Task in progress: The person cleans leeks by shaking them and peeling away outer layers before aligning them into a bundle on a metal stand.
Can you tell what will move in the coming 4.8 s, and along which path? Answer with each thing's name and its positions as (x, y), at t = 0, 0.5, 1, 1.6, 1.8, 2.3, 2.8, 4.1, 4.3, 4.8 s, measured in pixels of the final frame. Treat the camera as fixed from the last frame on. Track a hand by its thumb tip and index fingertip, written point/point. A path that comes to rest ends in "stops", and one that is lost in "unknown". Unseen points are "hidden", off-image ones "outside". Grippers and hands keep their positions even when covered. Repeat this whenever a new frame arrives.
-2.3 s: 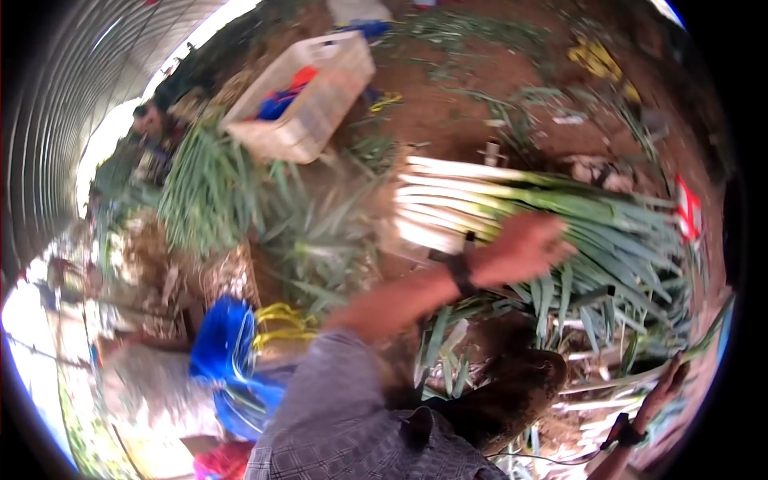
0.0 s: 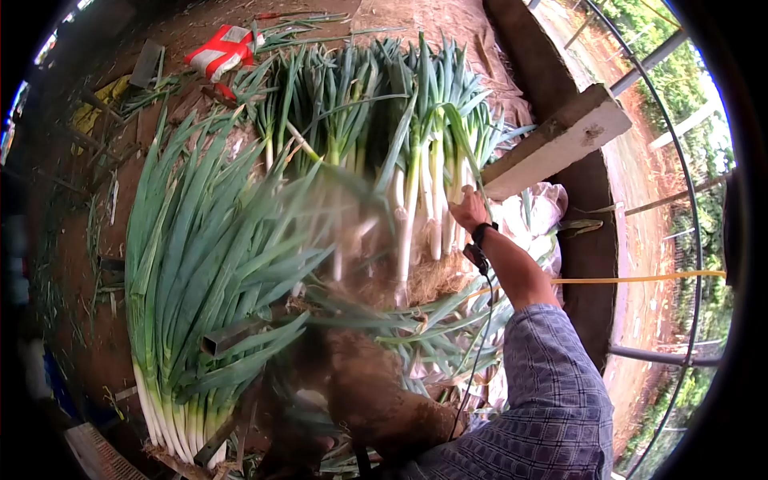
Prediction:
bunch of leeks: hidden hidden (447, 165) (431, 188) (422, 186) (525, 180) (472, 187) (467, 210) (448, 354) (371, 468)

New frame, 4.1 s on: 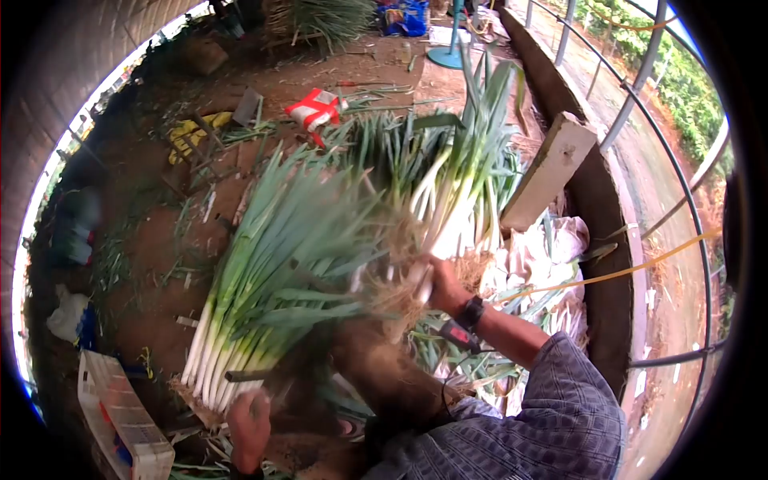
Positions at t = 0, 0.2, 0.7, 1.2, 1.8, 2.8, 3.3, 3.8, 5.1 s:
bunch of leeks: (458, 198) (434, 257) (378, 363) (380, 364) (362, 413) outside outside outside outside
left hand: (265, 401)/(263, 395) (376, 423)/(355, 389) (363, 438)/(317, 394) (327, 452)/(306, 432) outside/(275, 478) (330, 469)/(311, 463) outside outside outside
right hand: (421, 261)/(411, 260) (382, 299)/(370, 300) (322, 452)/(316, 449) (408, 300)/(398, 291) (468, 307)/(444, 287) (347, 474)/(339, 464) outside/(341, 478) outside outside/(326, 459)

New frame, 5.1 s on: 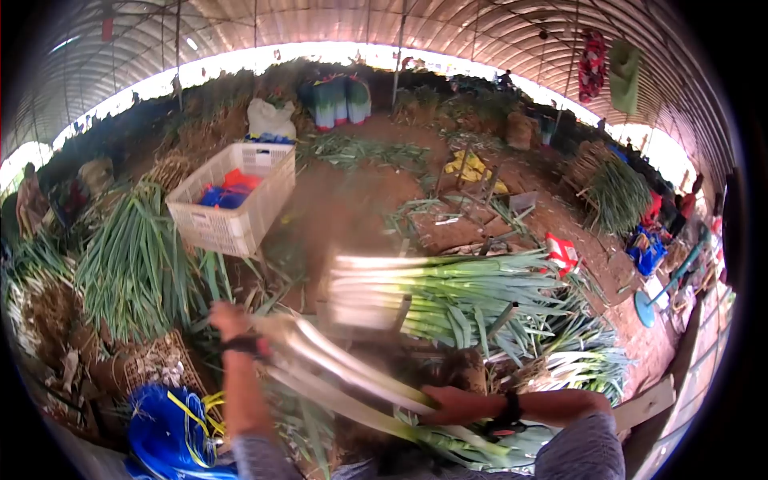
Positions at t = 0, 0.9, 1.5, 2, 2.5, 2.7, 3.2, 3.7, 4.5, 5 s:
bunch of leeks: (402, 394) (478, 286) (427, 279) (424, 288) (445, 285) (445, 285) (445, 285) (445, 285) hidden hidden
thick leek: (390, 426) (390, 426) (390, 426) (390, 426) (390, 426) (390, 426) (390, 426) (390, 426) (384, 398) (434, 358)
left hand: (245, 303)/(239, 303) (402, 300)/(406, 280) (371, 293)/(372, 283) (343, 305)/(343, 297) (343, 310)/(343, 306) (344, 312)/(343, 304) (345, 311)/(344, 303) (341, 312)/(341, 307) (427, 345)/(425, 334) (269, 316)/(268, 317)
right hand: (420, 419)/(420, 396) (488, 296)/(479, 278) (440, 288)/(440, 281) (445, 316)/(438, 300) (499, 308)/(495, 297) (511, 315)/(509, 308) (460, 350)/(464, 343) (481, 412)/(488, 410) (411, 401)/(406, 399) (461, 367)/(459, 360)

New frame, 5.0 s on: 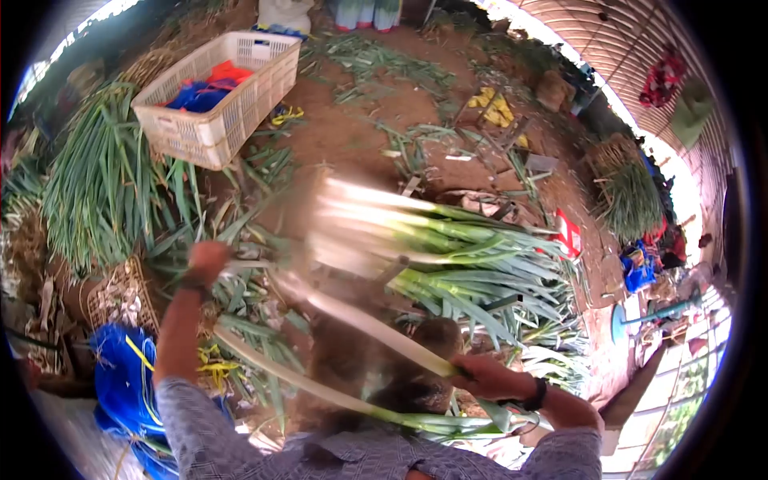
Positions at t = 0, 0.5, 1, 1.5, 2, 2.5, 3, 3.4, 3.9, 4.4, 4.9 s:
thick leek: (420, 354) (390, 343) (408, 356) (387, 374) (469, 300) (452, 257) (429, 256) (421, 253) (406, 254) (431, 263) (416, 258)
left hand: (231, 256)/(230, 256) (340, 283)/(351, 287) (391, 311)/(388, 314) (307, 302)/(323, 306) (376, 228)/(379, 230) (379, 225)/(377, 228) (345, 252)/(347, 248) (348, 249)/(351, 234) (316, 252)/(319, 238) (315, 254)/(317, 242) (333, 248)/(336, 225)
right hand: (450, 382)/(449, 371) (419, 375)/(416, 367) (350, 262)/(354, 254) (402, 361)/(380, 348) (507, 333)/(504, 319) (487, 278)/(488, 261) (461, 284)/(457, 263) (450, 281)/(445, 266) (423, 279)/(419, 260) (455, 271)/(471, 252) (413, 382)/(411, 363)

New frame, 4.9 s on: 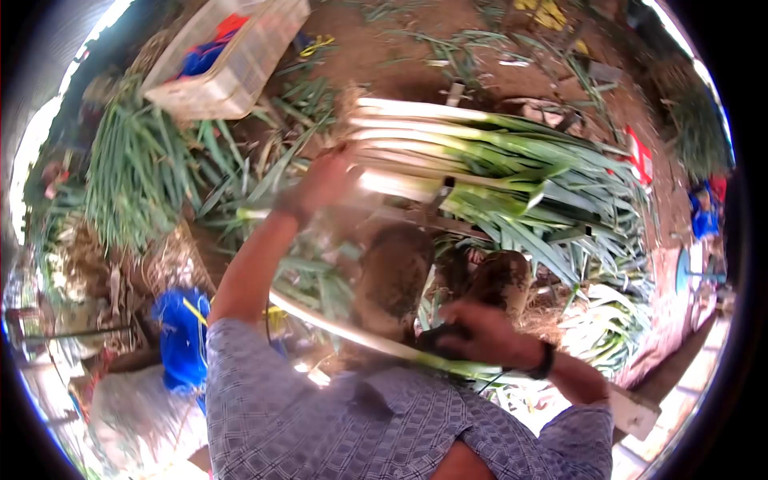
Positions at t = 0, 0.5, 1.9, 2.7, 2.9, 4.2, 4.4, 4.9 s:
slender leek: (414, 355) (486, 277) (464, 177) (466, 185) hidden hidden hidden hidden
left hand: (363, 176)/(362, 149) (437, 271)/(465, 250) (424, 187)/(423, 182) (397, 182)/(399, 173) (396, 180)/(396, 157) (475, 267)/(467, 269) (468, 267)/(461, 268) (477, 277)/(470, 274)
right hand: (451, 334)/(450, 313) (515, 304)/(514, 284) (493, 200)/(490, 185) (485, 211)/(492, 194) (563, 284)/(563, 280) (602, 311)/(605, 326) (600, 306)/(603, 323) (594, 315)/(594, 323)

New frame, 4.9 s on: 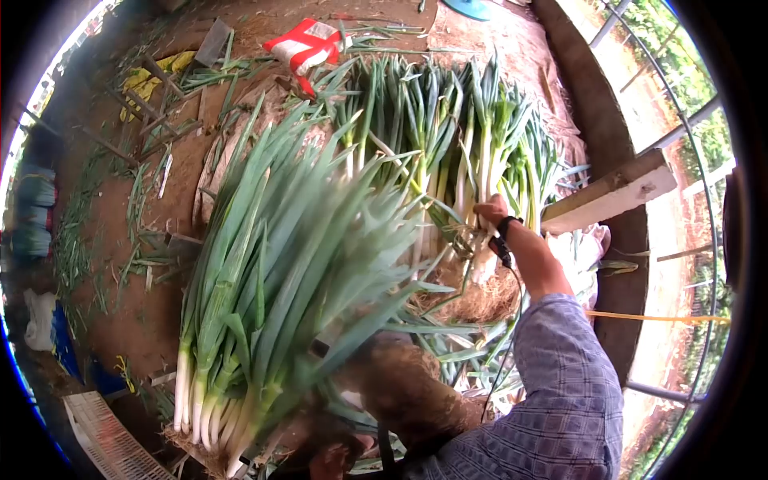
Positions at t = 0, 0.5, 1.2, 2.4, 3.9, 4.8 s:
small bunch of leeks: (487, 180) (535, 243) (562, 310) (565, 314) outside outside
thin leek: (410, 182) (410, 182) (457, 339) (351, 258) hidden hidden
left hand: (343, 454)/(341, 446) outside/(369, 478) (517, 427)/(511, 412) (502, 347)/(487, 359) outside outside
right hand: (476, 209)/(486, 207) (528, 291)/(534, 290) (546, 344)/(537, 341) (537, 364)/(533, 357) outside outside

